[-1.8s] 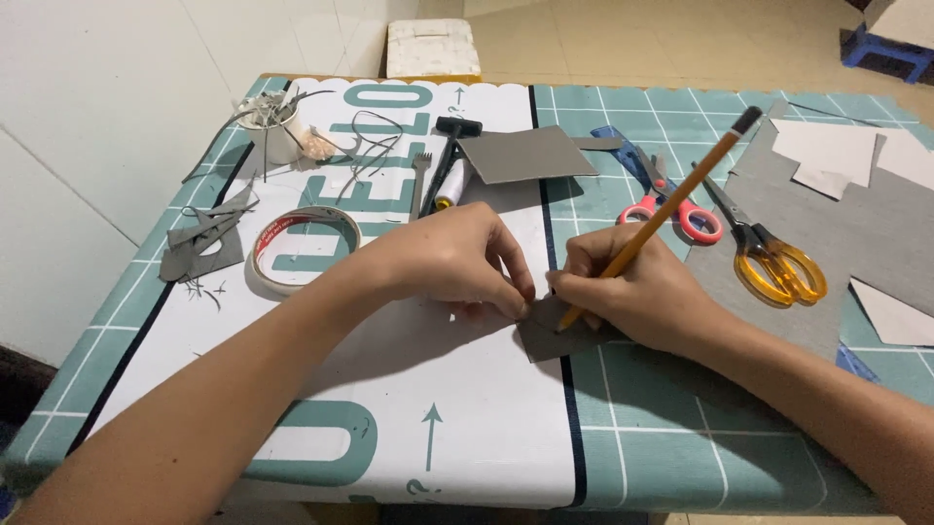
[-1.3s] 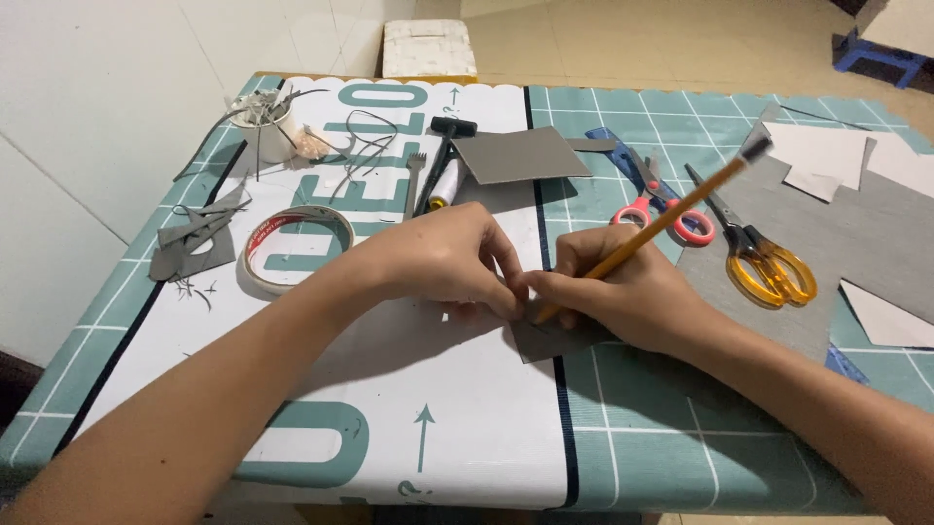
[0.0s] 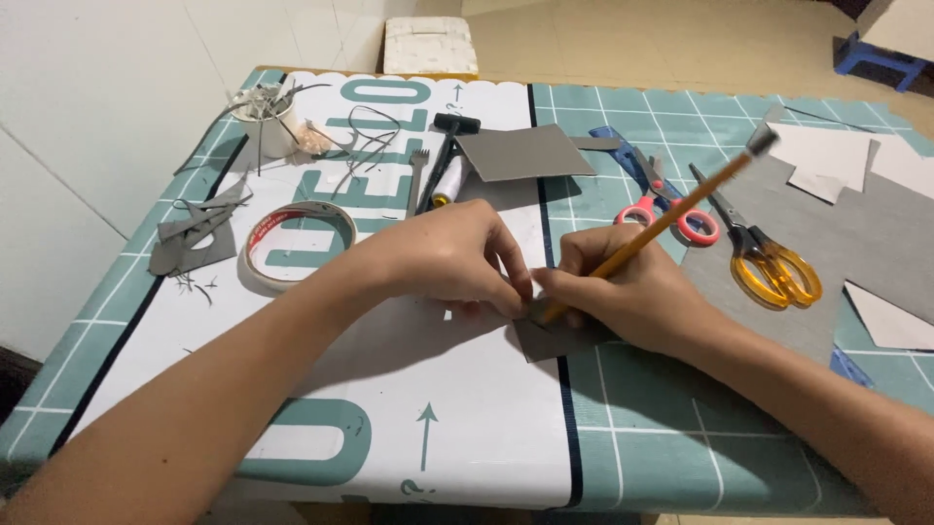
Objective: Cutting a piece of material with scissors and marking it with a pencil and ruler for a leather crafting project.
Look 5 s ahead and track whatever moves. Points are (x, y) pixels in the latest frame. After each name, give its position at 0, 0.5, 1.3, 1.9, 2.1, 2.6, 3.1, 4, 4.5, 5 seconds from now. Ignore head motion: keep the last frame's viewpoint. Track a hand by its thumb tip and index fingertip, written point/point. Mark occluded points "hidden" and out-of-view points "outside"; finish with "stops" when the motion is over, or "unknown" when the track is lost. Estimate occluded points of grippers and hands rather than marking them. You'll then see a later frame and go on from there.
right hand: (530, 282)/(554, 308) (540, 281)/(560, 306) (523, 282)/(550, 309) (533, 277)/(550, 302) (534, 279)/(548, 303) (535, 277)/(548, 301) (532, 277)/(548, 303) (548, 276)/(571, 305) (532, 276)/(557, 308) (551, 278)/(569, 306)

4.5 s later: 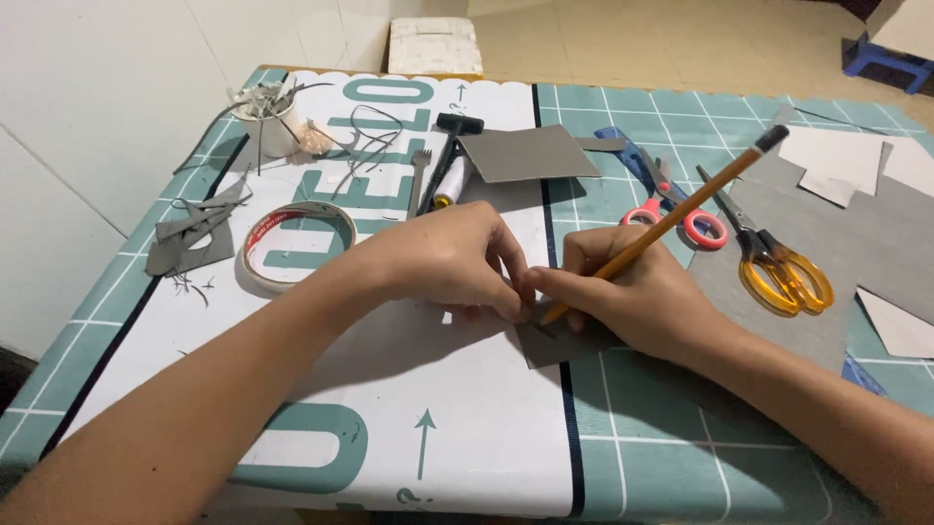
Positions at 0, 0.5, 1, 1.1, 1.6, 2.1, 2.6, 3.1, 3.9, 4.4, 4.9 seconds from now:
orange pencil with black end: (664, 226) (671, 217) (669, 218) (667, 220) (718, 266) (678, 237) (675, 241) (671, 230) (674, 220) (693, 222) (682, 228)
right hand: (535, 277)/(560, 311) (554, 279)/(572, 309) (560, 279)/(576, 308) (555, 281)/(571, 311) (538, 270)/(561, 293) (544, 269)/(567, 302) (537, 276)/(564, 310) (545, 276)/(566, 307) (558, 276)/(581, 305) (566, 266)/(590, 299) (556, 280)/(577, 306)

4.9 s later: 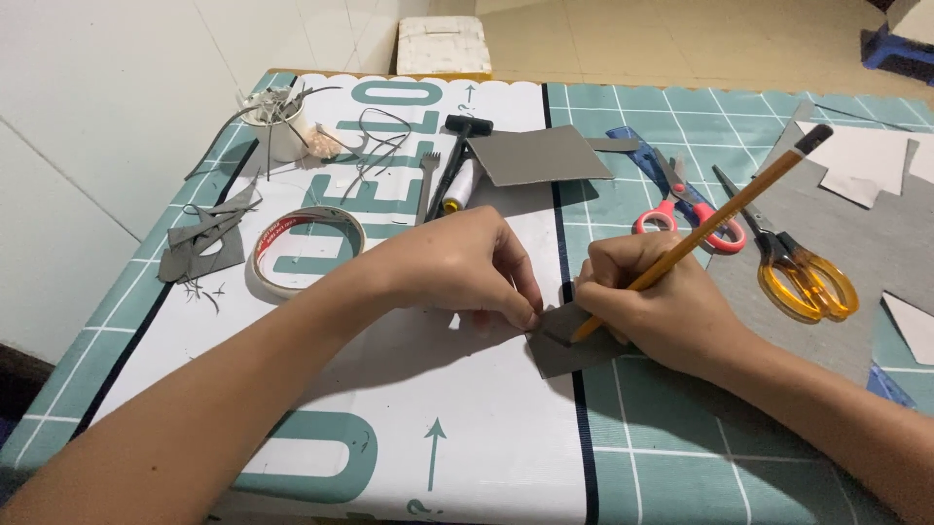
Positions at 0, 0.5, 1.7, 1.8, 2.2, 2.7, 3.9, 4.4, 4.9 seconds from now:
orange pencil with black end: (700, 233) (699, 233) (716, 256) (715, 256) (714, 257) (712, 252) (712, 252) (706, 253) (702, 254)
left hand: (531, 334)/(537, 323) (530, 336)/(539, 323) (529, 336)/(512, 345) stops
right hand: (569, 286)/(591, 314) (566, 285)/(590, 315) (563, 279)/(606, 313) (563, 280)/(603, 311) (562, 281)/(605, 312) (566, 282)/(604, 314) (567, 284)/(605, 317) (560, 282)/(599, 317) (571, 297)/(617, 329)

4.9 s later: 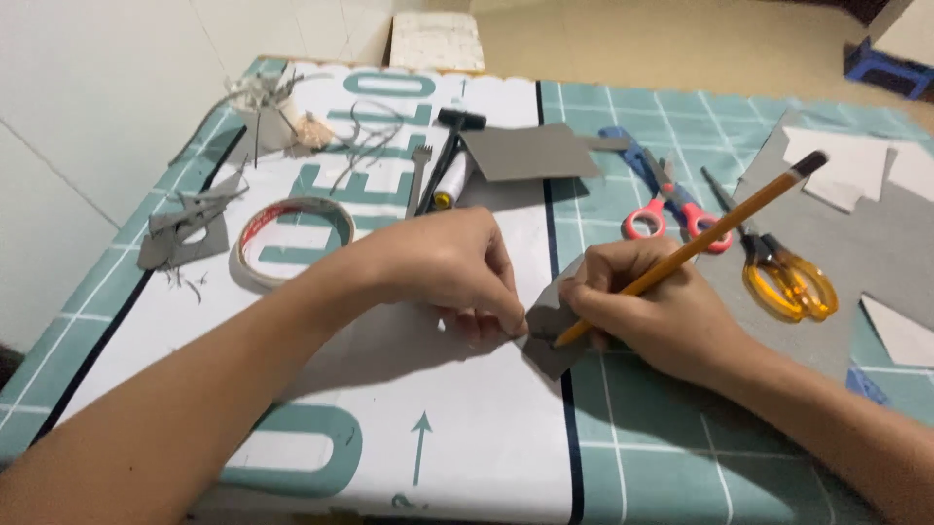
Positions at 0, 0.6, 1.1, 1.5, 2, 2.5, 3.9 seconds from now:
right hand: (561, 291)/(606, 324) (553, 271)/(587, 309) (553, 274)/(593, 311) (553, 274)/(596, 312) (565, 296)/(597, 324) (554, 275)/(591, 306) (556, 271)/(590, 307)

